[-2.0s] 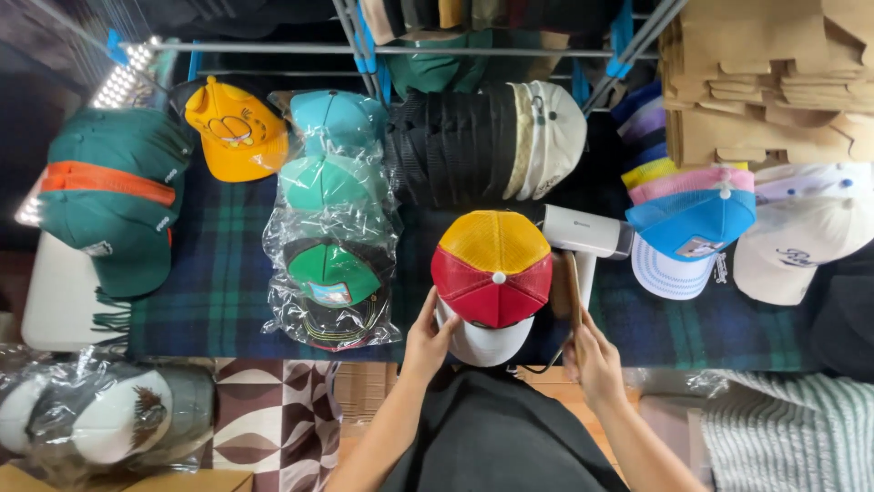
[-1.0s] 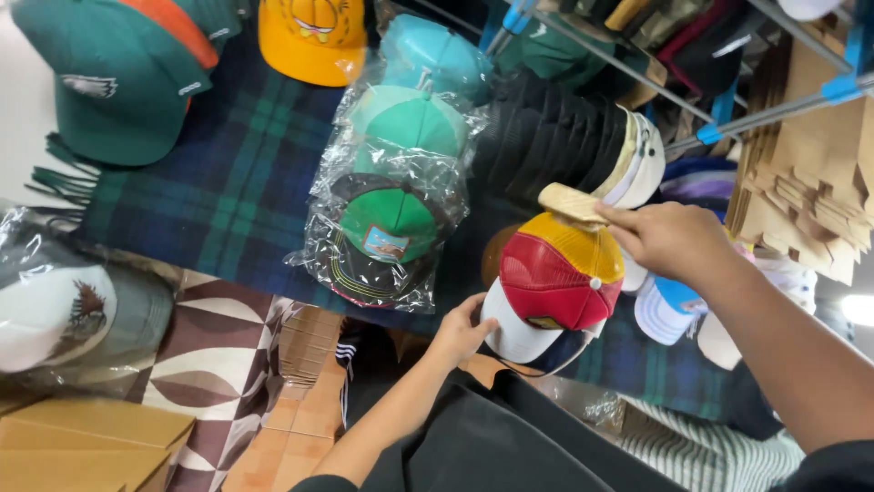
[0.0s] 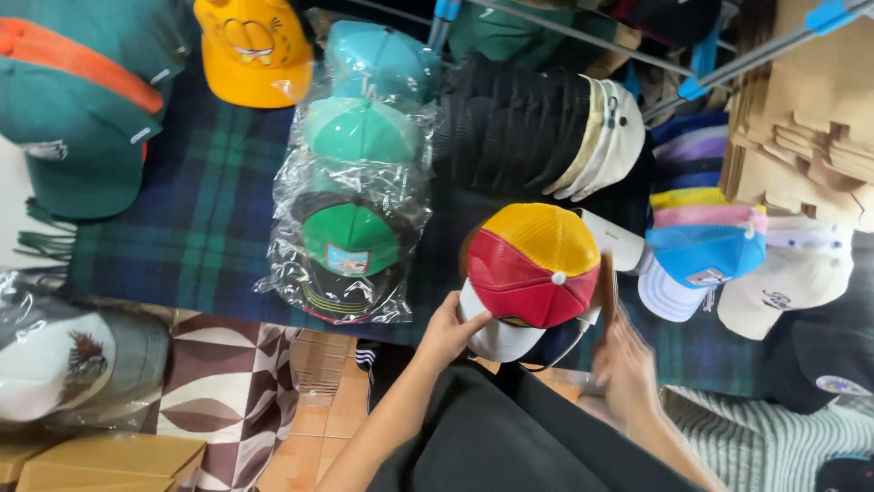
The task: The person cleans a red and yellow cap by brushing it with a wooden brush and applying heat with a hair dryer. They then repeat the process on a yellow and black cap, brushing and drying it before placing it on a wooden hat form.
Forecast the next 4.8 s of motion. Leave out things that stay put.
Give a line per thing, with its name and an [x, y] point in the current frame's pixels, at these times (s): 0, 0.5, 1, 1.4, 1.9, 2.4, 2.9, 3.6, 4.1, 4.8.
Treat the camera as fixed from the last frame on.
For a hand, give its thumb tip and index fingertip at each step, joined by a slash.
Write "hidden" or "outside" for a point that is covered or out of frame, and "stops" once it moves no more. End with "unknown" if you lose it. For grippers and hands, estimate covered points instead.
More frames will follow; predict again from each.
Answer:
red and yellow cap with white brim: [530, 276] [523, 276] [518, 270] [566, 267] [580, 276] [563, 275] [560, 274] [555, 273] [545, 273] [553, 273]
wooden brush: [608, 298] [595, 229] [590, 295] [596, 305] [597, 252] [529, 402] [535, 346] [557, 317] [611, 260] [556, 325]
left hand: [490, 313]/[475, 296] [509, 315]/[486, 308] [520, 322]/[496, 316] [600, 349]/[598, 337] [594, 268]/[589, 238] [589, 267]/[585, 234] [586, 274]/[586, 232] [585, 266]/[581, 230] [560, 252]/[577, 224] [565, 253]/[582, 224]
right hand: [616, 330]/[610, 318] [590, 258]/[592, 236] [584, 326]/[589, 300] [592, 345]/[597, 319] [589, 283]/[592, 256] [521, 435]/[533, 407] [511, 372]/[526, 352] [518, 346]/[546, 332] [594, 289]/[597, 272] [530, 354]/[549, 337]

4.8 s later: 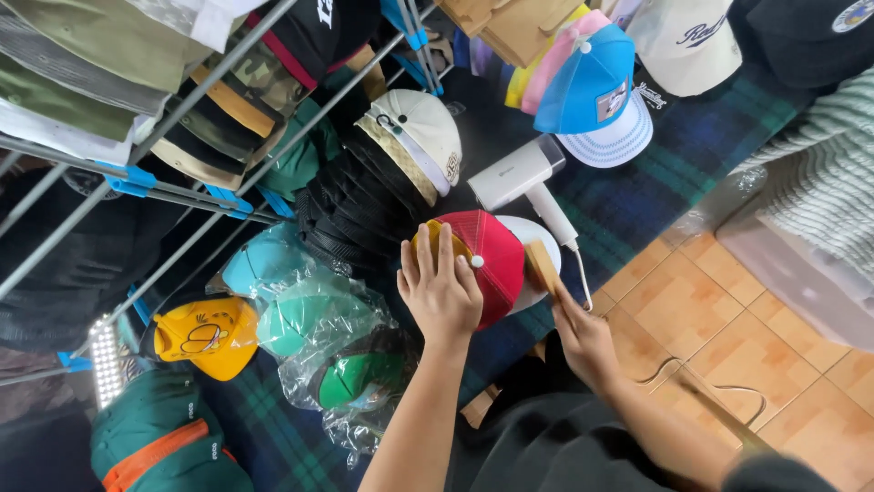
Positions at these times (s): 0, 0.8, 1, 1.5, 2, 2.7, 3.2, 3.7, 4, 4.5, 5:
red and yellow cap with white brim: [485, 262] [491, 263] [490, 263] [490, 264] [488, 266] [479, 267] [479, 267] [482, 280] [482, 280] [477, 287] [474, 285]
wooden brush: [548, 276] [563, 240] [558, 235] [477, 204] [543, 328] [615, 234] [593, 224] [585, 218] stops
left hand: [457, 258]/[447, 225] [460, 259]/[450, 226] [459, 260]/[449, 228] [457, 260]/[446, 226] [459, 260]/[446, 228] [481, 352]/[464, 329] [513, 312]/[515, 311] [464, 332]/[470, 324] [460, 330]/[457, 325] [455, 273]/[436, 255] [444, 330]/[426, 312]
right hand: [558, 315]/[558, 286] [585, 264]/[572, 239] [586, 251]/[570, 232] [501, 213]/[483, 204] [559, 363]/[553, 333] [636, 257]/[627, 254] [620, 236]/[611, 216] [536, 263]/[519, 230] [540, 270]/[521, 229] [498, 260]/[488, 219] [540, 259]/[526, 233]

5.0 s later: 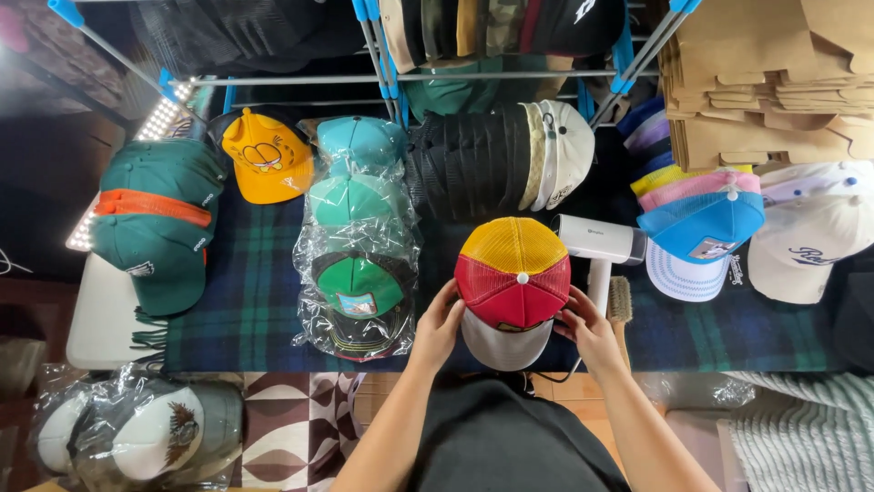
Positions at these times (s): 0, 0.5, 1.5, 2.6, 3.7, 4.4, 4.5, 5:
red and yellow cap with white brim: [511, 287] [514, 287] [530, 379] [516, 324] [527, 307] [529, 303] [530, 302] [524, 308]
left hand: [460, 300]/[454, 277] [472, 301]/[455, 263] [475, 383]/[472, 375] [459, 295]/[453, 284] [527, 279]/[463, 260] [531, 277]/[479, 247] [530, 276]/[478, 245] [461, 267]/[461, 245]
right hand: [565, 311]/[569, 284] [572, 298]/[577, 259] [587, 368]/[585, 370] [573, 287]/[570, 282] [542, 266]/[567, 248] [555, 269]/[564, 244] [537, 272]/[556, 238] [574, 257]/[556, 240]

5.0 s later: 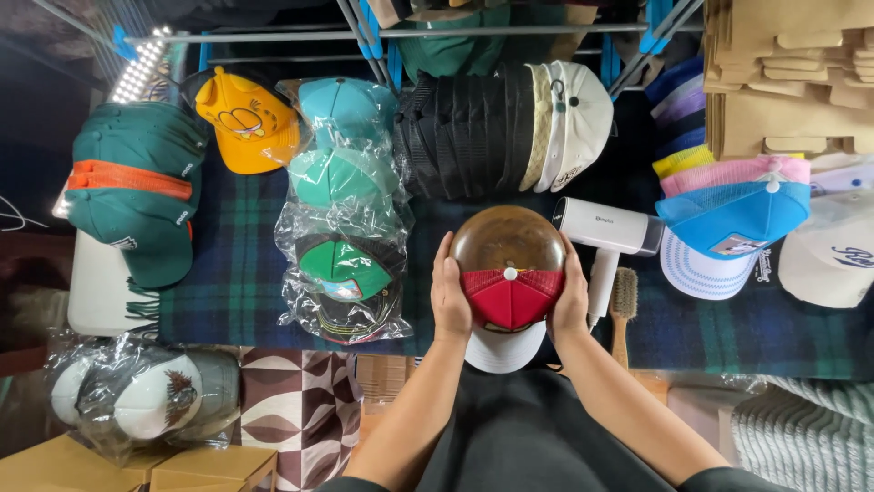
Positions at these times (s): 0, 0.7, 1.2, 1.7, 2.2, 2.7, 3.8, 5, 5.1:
red and yellow cap with white brim: [509, 310] [521, 348] [520, 383] [503, 404] [547, 403] [663, 363] [711, 280] [724, 262] [724, 262]
left hand: [444, 260]/[449, 232] [444, 313]/[457, 293] [423, 323]/[450, 295] [436, 348]/[464, 368] [476, 327]/[508, 340] [618, 289]/[646, 308] [679, 244]/[650, 239] [707, 222]/[652, 210] [707, 220]/[656, 206]
right hand: [573, 252]/[557, 229] [595, 314]/[583, 285] [655, 348]/[631, 314] [574, 397]/[570, 376] [689, 459]/[603, 402] [703, 385]/[686, 364] [762, 307]/[755, 291] [782, 235]/[788, 223] [800, 224]/[785, 219]

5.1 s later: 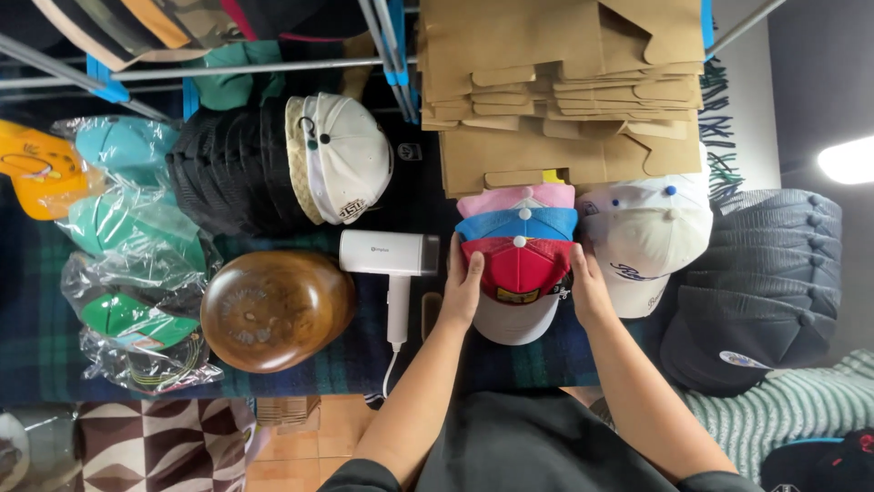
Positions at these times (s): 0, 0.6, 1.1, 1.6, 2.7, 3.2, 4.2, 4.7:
red and yellow cap with white brim: [518, 284] [517, 284] [516, 282] [514, 281] [514, 270] stops
left hand: [482, 248]/[457, 231] [483, 240]/[459, 225] [474, 238]/[454, 226] [469, 252]/[448, 241] [500, 244]/[460, 235] [502, 242]/[461, 233] [473, 212]/[451, 209] [462, 175]/[456, 180]
right hand: [580, 244]/[585, 235] [562, 230]/[557, 227] [557, 222]/[559, 221] [568, 250]/[582, 232] [545, 236]/[575, 222] [546, 230]/[572, 219] [566, 208]/[580, 200] [556, 179]/[568, 171]

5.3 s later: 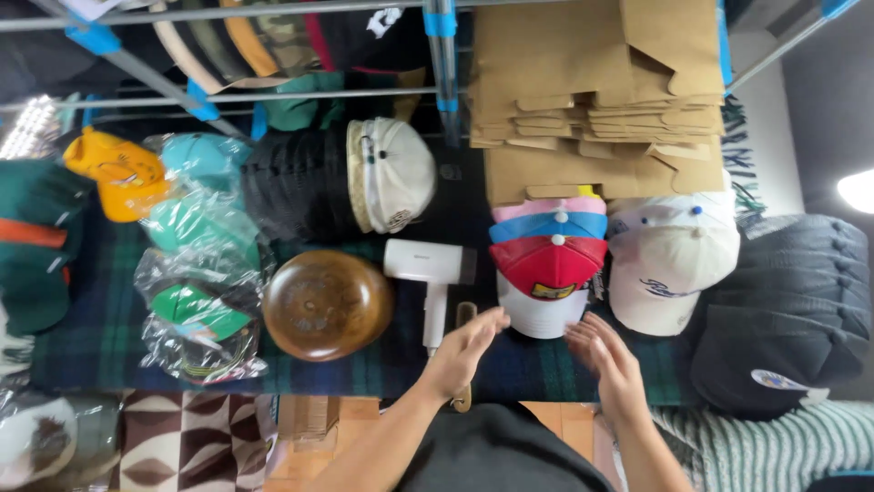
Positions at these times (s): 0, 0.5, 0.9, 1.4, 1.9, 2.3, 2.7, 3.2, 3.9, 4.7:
yellow and black cartoon cap: [117, 174] [117, 174] [117, 174] [117, 174] [111, 168] [53, 213] [162, 381] [307, 311] [328, 317] [334, 321]
left hand: [492, 325]/[502, 311] [297, 356]/[310, 330] [95, 320]/[117, 298] [105, 223]/[121, 223] [121, 204]/[139, 207] [50, 264]/[73, 250] [172, 308]/[192, 316] [244, 299]/[245, 269] [304, 357]/[303, 361] [310, 363]/[286, 329]
right hand: [595, 338]/[587, 315] [449, 292]/[438, 272] [217, 292]/[218, 280] [149, 207]/[143, 193] [146, 180]/[142, 168] [179, 211]/[188, 199] [332, 379]/[361, 345] [403, 286]/[417, 263] [337, 242]/[338, 239] [384, 352]/[393, 348]

